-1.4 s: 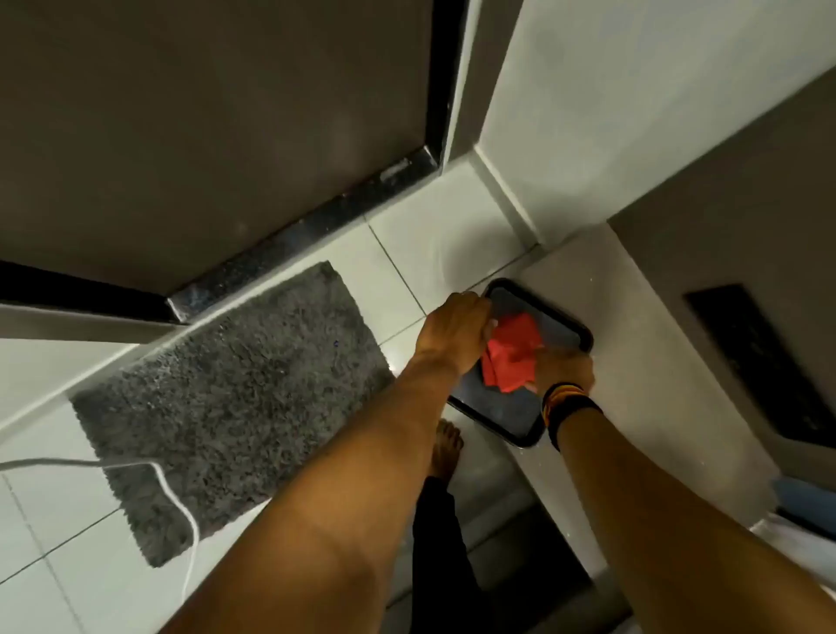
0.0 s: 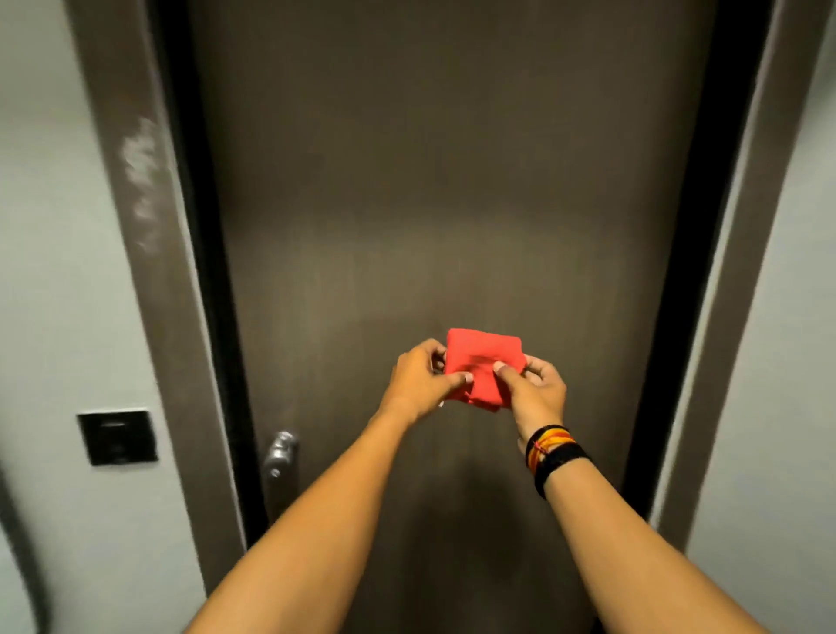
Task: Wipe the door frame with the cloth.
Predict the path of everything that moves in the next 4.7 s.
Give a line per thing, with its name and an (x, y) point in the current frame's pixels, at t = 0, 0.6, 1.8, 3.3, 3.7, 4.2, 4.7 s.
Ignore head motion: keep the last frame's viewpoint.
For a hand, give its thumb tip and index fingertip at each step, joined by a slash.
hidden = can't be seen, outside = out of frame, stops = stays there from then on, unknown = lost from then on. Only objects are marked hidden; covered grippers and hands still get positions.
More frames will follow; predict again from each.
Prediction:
red folded cloth: (483, 367) (192, 352) (196, 403) (116, 43) (111, 4) (114, 38) (104, 3)
left hand: (467, 383)/(448, 372) (183, 366)/(160, 356) (103, 225)/(81, 175) (105, 229)/(85, 177) stops
right hand: (496, 371)/(514, 359) (210, 349)/(229, 339) (152, 426)/(181, 378) (85, 76)/outside (75, 33)/outside (79, 68)/outside (73, 40)/outside

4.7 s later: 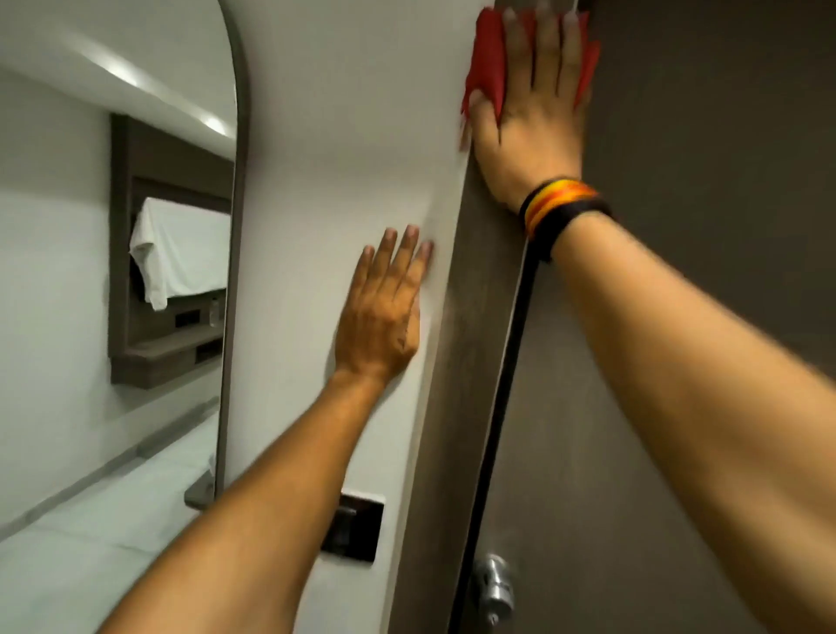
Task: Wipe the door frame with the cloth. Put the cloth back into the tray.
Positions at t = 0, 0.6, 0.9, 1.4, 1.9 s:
red folded cloth: (529, 63) (451, 513) outside outside outside
left hand: (407, 293)/(419, 240) (417, 510)/(410, 484) (450, 612)/(458, 607) outside outside
right hand: (484, 100)/(519, 29) (398, 559)/(434, 479) outside/(562, 573) outside unknown

